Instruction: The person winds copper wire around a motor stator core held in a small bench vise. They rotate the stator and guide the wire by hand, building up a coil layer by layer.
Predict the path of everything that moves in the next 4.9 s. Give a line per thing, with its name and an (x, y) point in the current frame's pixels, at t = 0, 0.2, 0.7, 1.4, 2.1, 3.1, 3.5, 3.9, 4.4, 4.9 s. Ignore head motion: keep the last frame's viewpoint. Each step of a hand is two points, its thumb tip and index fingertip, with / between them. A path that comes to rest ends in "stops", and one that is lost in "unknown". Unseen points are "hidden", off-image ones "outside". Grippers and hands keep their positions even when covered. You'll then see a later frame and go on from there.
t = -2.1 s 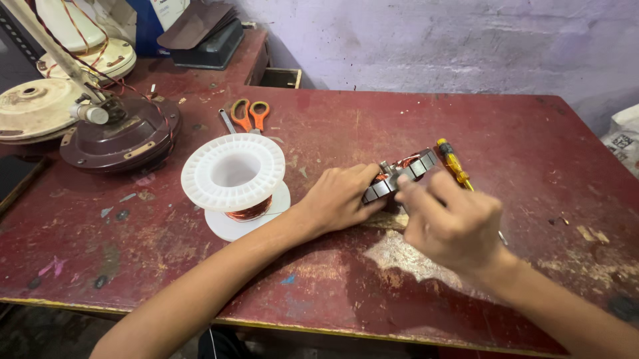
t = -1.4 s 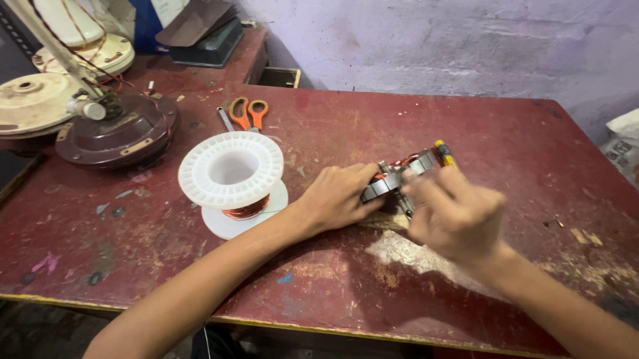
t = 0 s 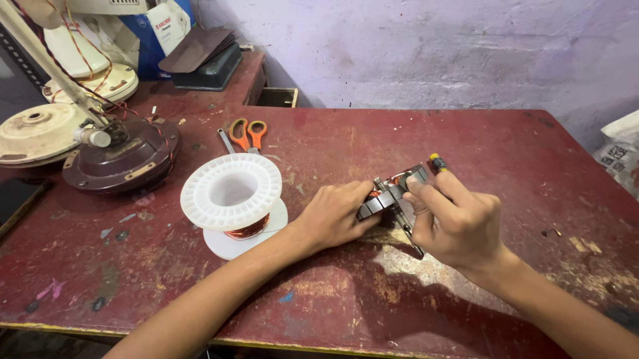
small dark piece of sandpaper: (407, 181) (410, 180) (412, 171) (407, 178) (380, 208) (392, 192) (383, 200) (397, 187) (409, 179) (403, 188)
right hand: (416, 194)/(410, 183) (417, 188)/(413, 187) (416, 181)/(412, 182) (418, 181)/(414, 175) (403, 213)/(383, 206) (413, 196)/(394, 190) (401, 201)/(388, 196) (401, 194)/(390, 185) (416, 180)/(415, 177) (409, 190)/(405, 184)

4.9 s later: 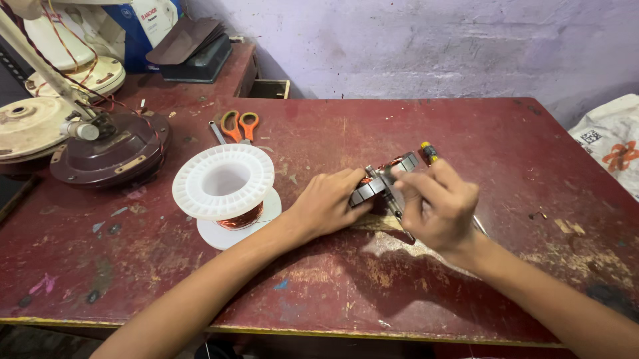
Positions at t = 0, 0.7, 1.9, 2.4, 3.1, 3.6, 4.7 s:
small dark piece of sandpaper: (393, 174) (404, 158) (398, 167) (395, 171) (404, 153) (401, 161) (395, 171)
right hand: (399, 176)/(395, 169) (410, 167)/(406, 161) (407, 172)/(401, 169) (405, 174)/(399, 170) (412, 159)/(410, 155) (404, 167)/(398, 161) (400, 180)/(397, 171)

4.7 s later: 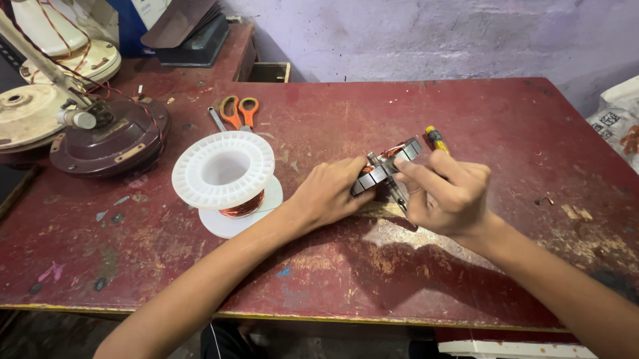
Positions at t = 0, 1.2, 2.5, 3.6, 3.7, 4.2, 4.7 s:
small dark piece of sandpaper: (396, 161) (396, 153) (401, 156) (409, 153) (413, 149) (405, 147) (407, 146)
right hand: (401, 169)/(398, 161) (407, 166)/(400, 155) (408, 167)/(405, 157) (417, 158)/(413, 148) (422, 158)/(418, 151) (411, 154)/(408, 147) (417, 157)/(416, 149)

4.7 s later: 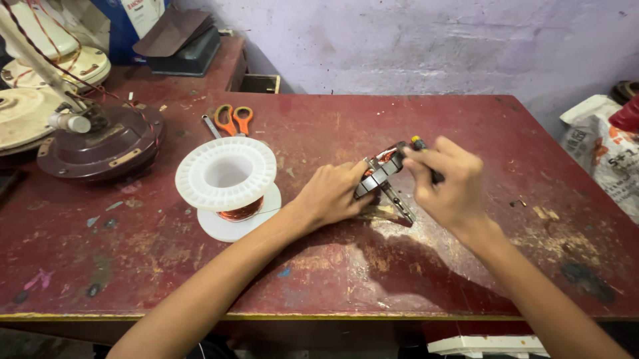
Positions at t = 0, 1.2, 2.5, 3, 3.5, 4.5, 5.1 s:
small dark piece of sandpaper: (402, 149) (381, 166) (387, 173) (395, 160) (391, 169) (394, 158) (406, 151)
right hand: (411, 159)/(410, 151) (394, 176)/(383, 163) (395, 183)/(386, 169) (406, 171)/(395, 162) (398, 175)/(390, 163) (409, 172)/(393, 159) (422, 159)/(411, 157)

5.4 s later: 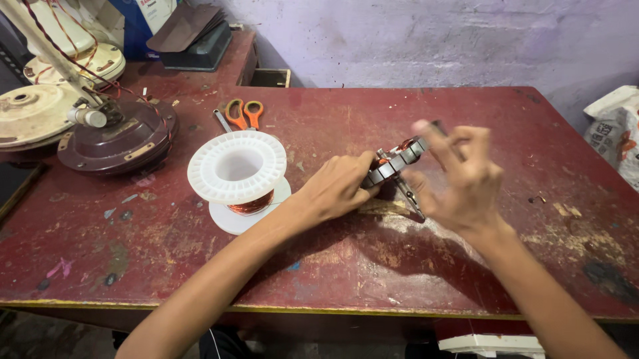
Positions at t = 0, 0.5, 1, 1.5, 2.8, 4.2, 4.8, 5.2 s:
small dark piece of sandpaper: (440, 132) (433, 133) (438, 125) hidden (424, 145) (404, 148) (398, 157) (392, 166)
white spool of copper wire: (241, 179) (241, 179) (253, 184) (256, 189) stops
left hand: (375, 189)/(363, 168) (377, 191)/(369, 167) (381, 186)/(379, 152) (382, 192)/(355, 195) (379, 186)/(383, 154) stops
right hand: (406, 170)/(421, 129) (420, 164)/(413, 147) (415, 160)/(432, 128) (409, 169)/(398, 144) (423, 160)/(424, 154) (409, 159)/(400, 151) (409, 171)/(397, 161) (407, 172)/(390, 159)

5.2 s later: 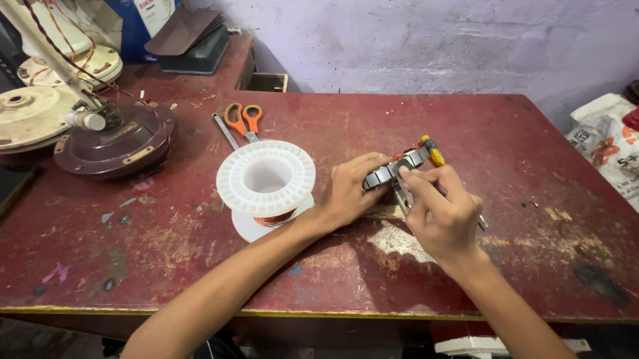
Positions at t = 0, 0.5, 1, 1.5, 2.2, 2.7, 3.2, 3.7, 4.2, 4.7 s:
small dark piece of sandpaper: (401, 167) (404, 149) (410, 159) (420, 152) (420, 216) (404, 207) (408, 195) (410, 226) (403, 161) (426, 146)
right hand: (415, 172)/(400, 159) (416, 168)/(406, 157) (415, 172)/(405, 159) (425, 166)/(422, 151) (432, 229)/(403, 213) (421, 209)/(390, 204) (426, 210)/(392, 199) (437, 240)/(405, 228) (411, 181)/(403, 163) (427, 162)/(418, 150)

